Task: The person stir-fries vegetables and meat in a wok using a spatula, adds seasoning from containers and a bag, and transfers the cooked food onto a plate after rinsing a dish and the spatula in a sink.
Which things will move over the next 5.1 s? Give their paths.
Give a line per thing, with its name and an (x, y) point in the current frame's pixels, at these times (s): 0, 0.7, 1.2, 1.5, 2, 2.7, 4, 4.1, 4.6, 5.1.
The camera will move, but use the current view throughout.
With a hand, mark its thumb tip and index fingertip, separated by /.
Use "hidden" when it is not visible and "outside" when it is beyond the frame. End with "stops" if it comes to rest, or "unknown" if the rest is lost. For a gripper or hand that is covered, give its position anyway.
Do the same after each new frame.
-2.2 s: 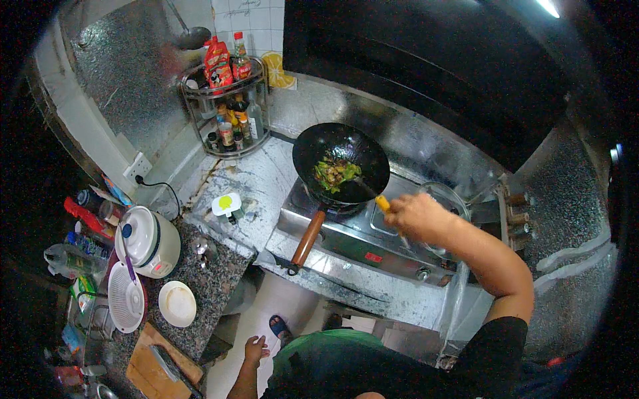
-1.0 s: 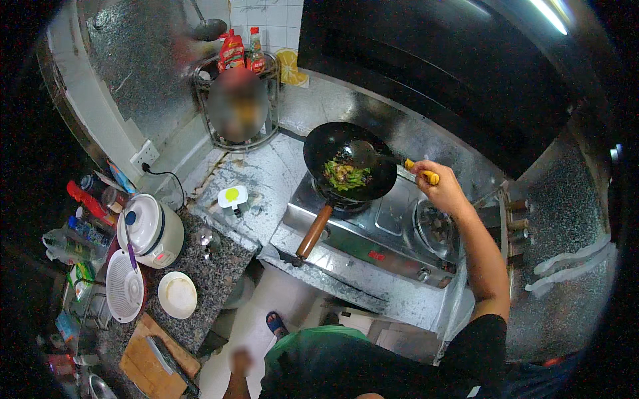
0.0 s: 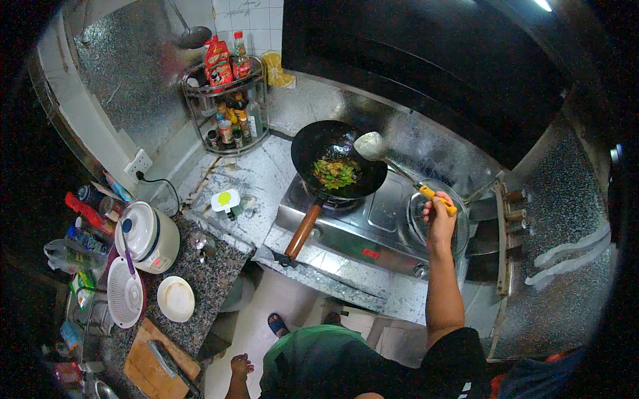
metal spatula with yellow handle: (404, 175) (410, 187) (414, 195) (416, 192) (419, 187) (414, 187) (362, 186) (361, 187) (358, 174) (371, 177)
white round plate: (176, 298) (176, 298) (176, 298) (176, 298) (176, 298) (176, 298) (176, 298) (176, 298) (179, 300) (188, 248)
stir-fried green vegetables and meat: (335, 173) (335, 173) (335, 173) (335, 173) (335, 173) (335, 173) (326, 166) stops
left hand: (244, 356)/(246, 358) (251, 347)/(252, 351) (303, 280)/(299, 280) (321, 245)/(314, 241) (322, 233)/(319, 231) (320, 235)/(316, 231) (191, 328)/(194, 328) (187, 325)/(188, 322) (190, 321)/(184, 319) (181, 287)/(175, 278)
right hand: (437, 198)/(436, 193) (445, 205)/(445, 200) (455, 210)/(454, 208) (459, 203)/(458, 200) (463, 199)/(460, 196) (457, 200)/(456, 197) (389, 194)/(386, 193) (387, 197)/(384, 195) (392, 178)/(385, 179) (402, 190)/(397, 187)

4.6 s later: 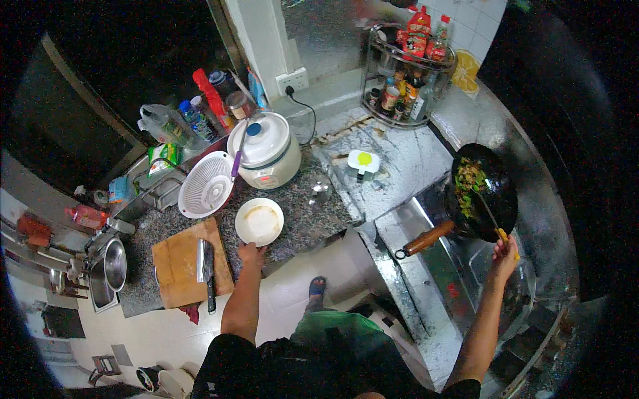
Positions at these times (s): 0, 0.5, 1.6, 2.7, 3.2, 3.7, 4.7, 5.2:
metal spatula with yellow handle: (490, 214) (497, 224) (540, 213) (517, 227) (483, 224) (498, 218) (495, 235) (537, 235)
white round plate: (259, 221) (332, 192) (482, 175) (432, 147) (432, 145) (436, 146) (474, 181) (468, 173)
stir-fried green vegetables and meat: (468, 184) (470, 186) (494, 169) (401, 153) (402, 153) (412, 152) (464, 186) (457, 180)
left hand: (253, 244)/(247, 237) (285, 219)/(282, 206) (457, 176)/(455, 167) (391, 154)/(389, 147) (392, 151)/(390, 143) (399, 151)/(397, 143) (451, 182)/(449, 176) (440, 176)/(439, 170)
right hand: (513, 238)/(506, 234) (511, 253)/(509, 248) (553, 255)/(553, 248) (541, 216)/(535, 225) (491, 249)/(488, 246) (502, 250)/(500, 245) (473, 304)/(479, 289) (553, 264)/(549, 262)

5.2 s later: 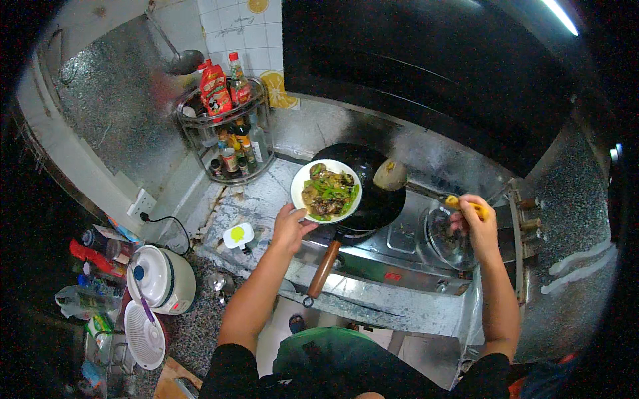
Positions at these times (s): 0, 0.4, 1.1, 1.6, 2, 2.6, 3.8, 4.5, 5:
metal spatula with yellow handle: (429, 193) (394, 172) (421, 177) (384, 190) (386, 189) (375, 176) (312, 167) (421, 181) (413, 176)
white round plate: (326, 192) (277, 217) (260, 230) (269, 211) (273, 206) (276, 196) (263, 200) (269, 214) (267, 221)
stir-fried green vegetables and meat: (329, 193) (280, 217) (264, 230) (271, 212) (274, 205) (277, 195) (265, 200) (271, 215) (270, 221)
left hand: (305, 210)/(303, 203) (254, 238)/(253, 229) (242, 253)/(239, 246) (251, 228)/(249, 224) (254, 223)/(252, 218) (257, 209)/(256, 204) (245, 219)/(245, 213) (249, 233)/(249, 226) (249, 241)/(247, 235)
right hand: (464, 202)/(460, 201) (406, 169)/(405, 168) (446, 162)/(443, 164) (426, 176)/(420, 177) (430, 174)/(425, 178) (425, 161)/(417, 164) (370, 195)/(370, 182) (446, 147)/(447, 162) (436, 152)/(440, 161)

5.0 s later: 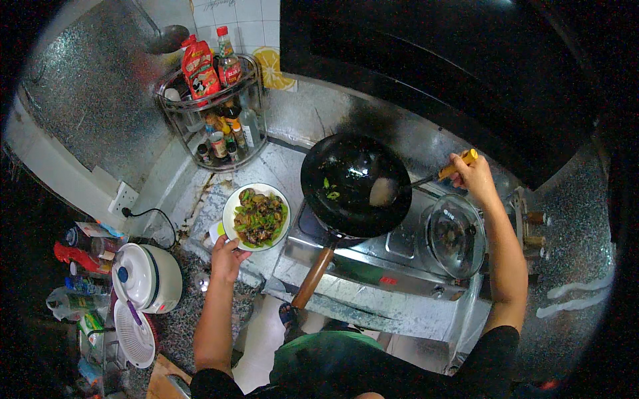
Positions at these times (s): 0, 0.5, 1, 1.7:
metal spatula with yellow handle: (423, 181) (429, 178) (376, 182) (300, 203)
left hand: (237, 239)/(234, 232) (239, 235)/(236, 227) (243, 225)/(240, 219) (236, 230)/(234, 222)
right hand: (452, 157)/(454, 166) (462, 158)/(460, 160) (429, 169)/(421, 173) (364, 241)/(368, 222)

